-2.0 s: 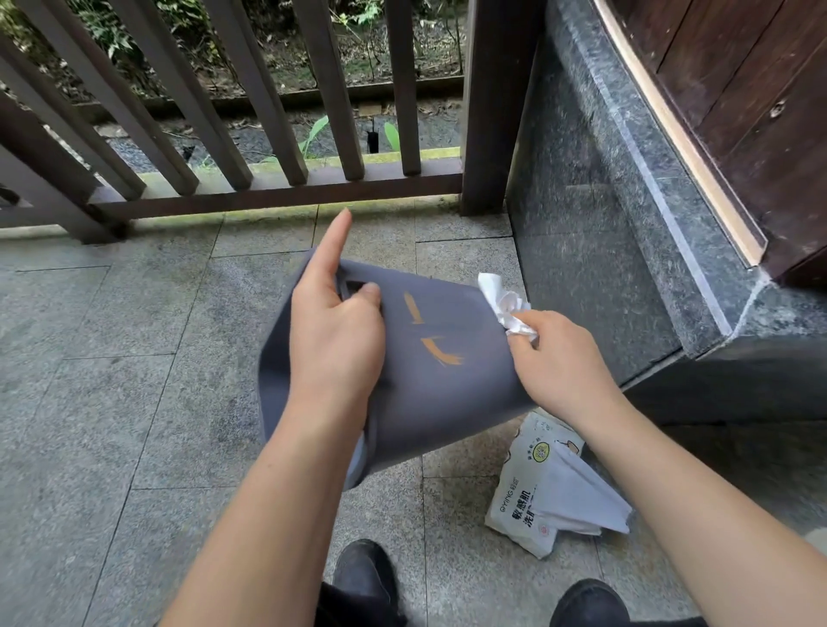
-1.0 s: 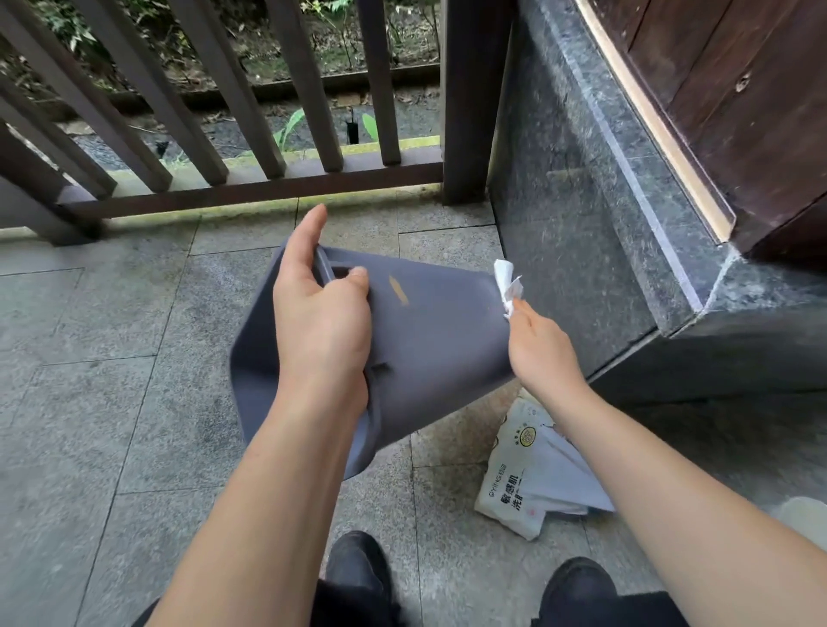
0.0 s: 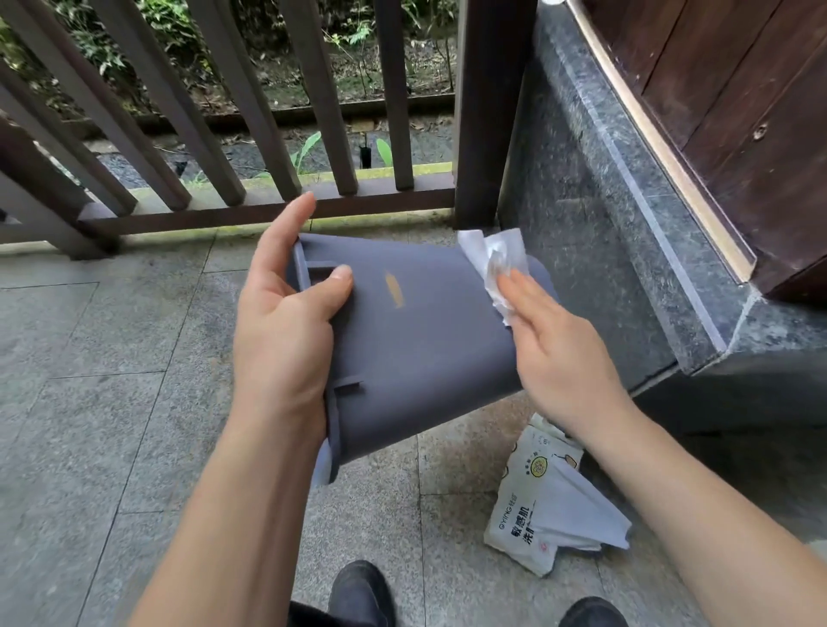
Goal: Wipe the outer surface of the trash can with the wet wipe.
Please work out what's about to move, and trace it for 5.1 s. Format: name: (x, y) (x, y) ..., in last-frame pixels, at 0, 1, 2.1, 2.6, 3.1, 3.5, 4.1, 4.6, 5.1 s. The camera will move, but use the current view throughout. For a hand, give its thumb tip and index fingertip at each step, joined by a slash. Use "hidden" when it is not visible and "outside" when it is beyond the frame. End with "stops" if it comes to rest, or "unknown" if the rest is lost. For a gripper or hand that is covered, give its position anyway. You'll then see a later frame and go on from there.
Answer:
gray plastic trash can: (407, 343) (432, 364) (406, 368) (416, 355) (419, 382) (434, 367) (451, 362) (453, 351) (440, 350)
crumpled white wet wipe: (495, 265) (453, 310) (508, 315) (556, 283) (529, 327) (502, 332) (612, 299) (385, 439) (561, 318)
left hand: (344, 277)/(315, 194) (364, 270)/(352, 216) (307, 269)/(291, 211) (314, 271)/(297, 203) (347, 306)/(336, 231) (328, 332)/(321, 219) (329, 338)/(333, 217) (326, 325)/(320, 210) (307, 324)/(300, 206)
right hand: (518, 311)/(499, 263) (493, 373)/(454, 325) (558, 330)/(509, 320) (592, 306)/(555, 279) (553, 352)/(513, 330) (520, 386)/(484, 318) (632, 328)/(593, 278) (399, 532)/(369, 456) (557, 368)/(537, 275)

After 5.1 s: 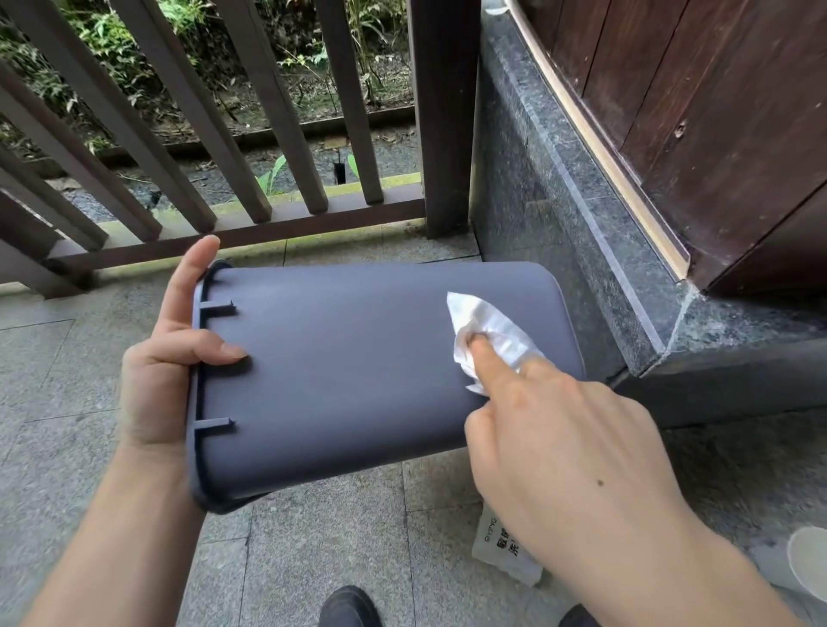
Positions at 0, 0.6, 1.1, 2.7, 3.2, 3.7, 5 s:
gray plastic trash can: (381, 372) (376, 384) (404, 370) hidden hidden (408, 384) (373, 387)
crumpled white wet wipe: (486, 335) (407, 398) (390, 414) (394, 424) (522, 381) (546, 359) (451, 332)
left hand: (236, 359)/(222, 240) (259, 368)/(255, 249) (259, 363)/(253, 247) unknown
right hand: (484, 387)/(461, 292) (423, 445)/(399, 365) (370, 608)/(383, 456) (389, 542)/(382, 453) (497, 450)/(465, 356) (513, 406)/(515, 311) (445, 379)/(432, 302)

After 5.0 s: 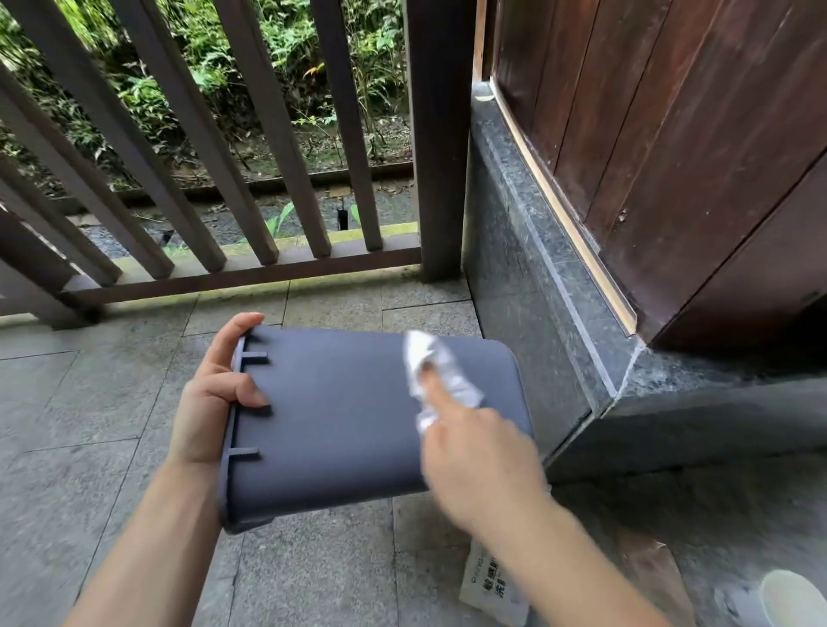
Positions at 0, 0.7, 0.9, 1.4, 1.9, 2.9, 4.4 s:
gray plastic trash can: (368, 420) (352, 420) (374, 415) (361, 423) (392, 488) (395, 464) (394, 480)
crumpled white wet wipe: (437, 374) (383, 364) (302, 413) (482, 350) (407, 368) (395, 406) (437, 387)
left hand: (262, 411)/(272, 321) (264, 412)/(273, 319) (261, 410)/(272, 319) (279, 410)/(283, 305) (390, 445)/(399, 336) (361, 412)/(362, 346) (397, 450)/(398, 351)
right hand: (431, 414)/(421, 347) (404, 425)/(388, 346) (301, 494)/(300, 409) (499, 377)/(489, 336) (409, 386)/(397, 379) (401, 422)/(387, 407) (412, 379)/(413, 378)

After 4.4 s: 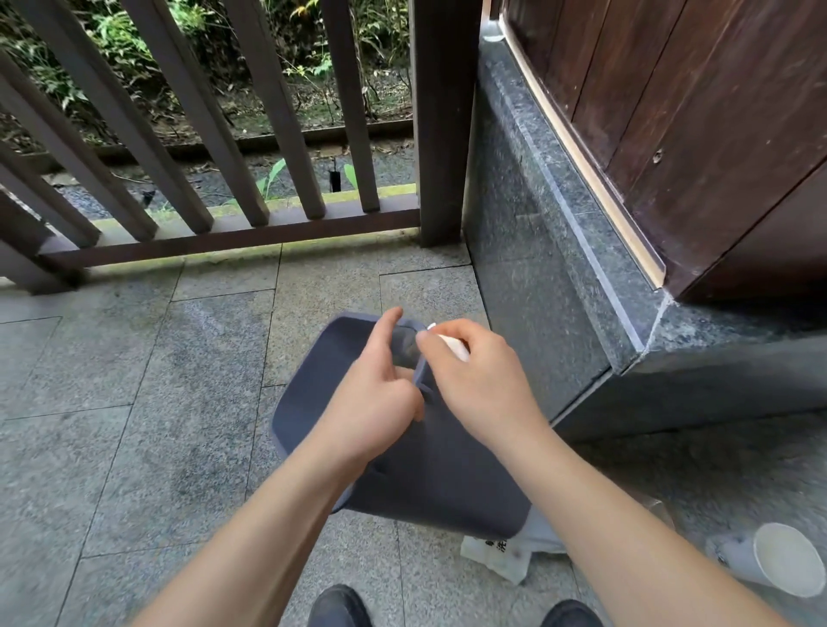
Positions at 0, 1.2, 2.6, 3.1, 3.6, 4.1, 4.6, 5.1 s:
gray plastic trash can: (407, 440) (356, 423) (390, 376) (360, 380) (373, 412) (369, 386) (396, 379) (351, 359)
crumpled white wet wipe: (451, 344) (384, 430) (415, 364) (392, 378) (388, 370) (465, 347) (506, 338) (495, 350)
left hand: (411, 409)/(408, 308) (346, 362)/(339, 295) (371, 349)/(396, 273) (341, 352)/(354, 272) (366, 377)/(395, 304) (362, 359)/(377, 295) (347, 342)/(343, 274) (304, 322)/(280, 261)
right hand: (426, 335)/(425, 336) (340, 437)/(371, 426) (440, 367)/(413, 338) (414, 384)/(389, 354) (394, 375)/(384, 351) (471, 347)/(473, 366) (515, 331)/(517, 352) (511, 348)/(508, 361)

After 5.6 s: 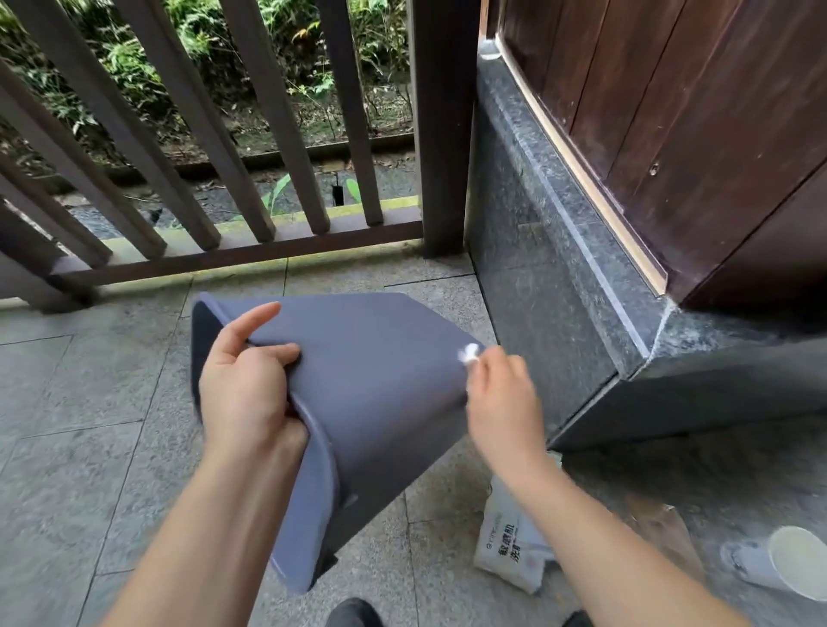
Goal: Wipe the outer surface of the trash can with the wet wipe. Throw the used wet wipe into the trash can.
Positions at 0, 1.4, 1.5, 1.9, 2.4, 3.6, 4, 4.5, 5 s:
gray plastic trash can: (342, 407) (408, 437) (385, 430) (385, 399) (375, 377) (433, 312) (421, 323) stops
crumpled white wet wipe: (469, 354) (495, 389) (440, 366) (382, 507) (459, 476) (523, 376) (506, 365) (461, 311) (423, 334)
left hand: (300, 356)/(284, 303) (394, 394)/(425, 354) (381, 393)/(415, 348) (346, 360)/(359, 324) (359, 352)/(385, 329) (490, 312)/(500, 309) (492, 308)/(484, 285) (406, 394)/(404, 339) (429, 380)/(418, 337)
right hand: (481, 360)/(479, 372) (507, 393)/(507, 401) (451, 372)/(453, 380) (395, 509)/(397, 508) (498, 479)/(490, 485) (533, 354)/(536, 361) (510, 343)/(517, 355) (463, 340)/(470, 305) (468, 385)/(479, 349)

